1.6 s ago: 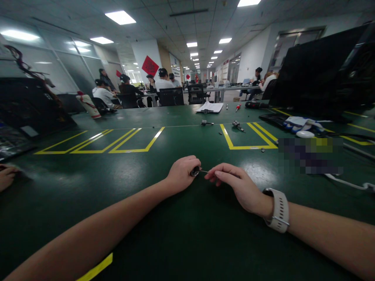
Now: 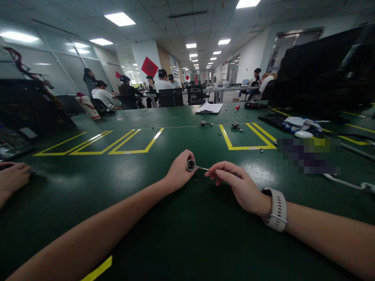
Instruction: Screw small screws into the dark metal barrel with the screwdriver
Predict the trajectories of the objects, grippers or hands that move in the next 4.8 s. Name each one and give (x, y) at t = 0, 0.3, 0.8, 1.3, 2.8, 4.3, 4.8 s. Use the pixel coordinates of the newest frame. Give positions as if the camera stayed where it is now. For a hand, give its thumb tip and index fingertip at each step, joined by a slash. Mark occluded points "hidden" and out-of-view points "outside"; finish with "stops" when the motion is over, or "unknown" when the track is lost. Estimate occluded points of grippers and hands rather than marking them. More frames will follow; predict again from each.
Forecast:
dark metal barrel: (190, 164) (191, 165) (192, 169) (192, 169) (189, 165) (187, 179) (188, 185)
purple-handled screwdriver: (213, 172) (218, 175) (214, 174) (213, 174) (222, 173) (226, 188) (218, 207)
left hand: (196, 168)/(194, 162) (199, 168)/(195, 167) (199, 168)/(195, 172) (198, 168)/(195, 172) (196, 166)/(193, 165) (187, 183)/(190, 170) (193, 187)/(195, 177)
right hand: (217, 171)/(209, 173) (213, 175)/(205, 176) (212, 174)/(204, 175) (213, 172)/(206, 173) (218, 167)/(216, 176) (219, 181)/(217, 195) (208, 205)/(202, 211)

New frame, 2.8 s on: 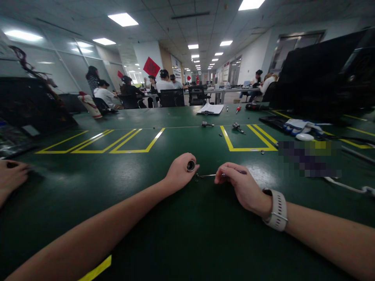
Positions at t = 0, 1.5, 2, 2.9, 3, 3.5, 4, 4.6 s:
dark metal barrel: (190, 165) (188, 179) (189, 185) (186, 179) (185, 179) (188, 179) (190, 180) (191, 187)
purple-handled screwdriver: (223, 174) (227, 190) (219, 208) (224, 174) (223, 176) (226, 181) (229, 187) (220, 202)
small dark screw: hidden (198, 179) (198, 179) (198, 179) (198, 179) (206, 189) (196, 181) hidden
left hand: (197, 167)/(194, 165) (188, 183)/(192, 171) (194, 187)/(196, 178) (190, 183)/(187, 172) (190, 183)/(187, 173) (191, 184)/(187, 172) (192, 182)/(192, 174) (195, 185)/(197, 179)
right hand: (220, 168)/(217, 177) (220, 182)/(218, 196) (209, 205)/(204, 212) (219, 168)/(215, 174) (218, 169)/(215, 176) (218, 177)/(218, 188) (222, 182)/(216, 192) (212, 199)/(202, 201)

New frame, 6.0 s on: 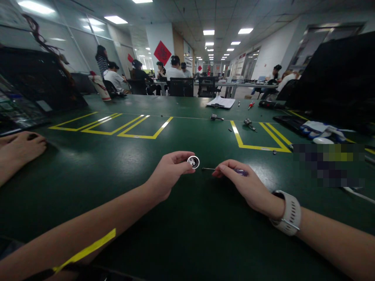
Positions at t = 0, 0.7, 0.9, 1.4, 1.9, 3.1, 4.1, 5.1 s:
dark metal barrel: (193, 162) (196, 157) (195, 157) (201, 168) (201, 171) (200, 172) (199, 173) (195, 149)
purple-handled screwdriver: (226, 170) (236, 173) (242, 171) (237, 184) (231, 192) (228, 199) (228, 198) (235, 156)
left hand: (196, 165)/(196, 155) (196, 163)/(198, 151) (197, 162)/(195, 152) (205, 171)/(205, 161) (203, 172)/(207, 163) (202, 172)/(208, 164) (202, 171)/(206, 165) (204, 158)/(197, 147)
right hand: (220, 166)/(216, 172) (227, 166)/(226, 177) (232, 163)/(229, 173) (225, 179)/(219, 184) (220, 188)/(213, 191) (219, 195)/(209, 197) (218, 193)/(210, 194) (228, 151)/(223, 154)

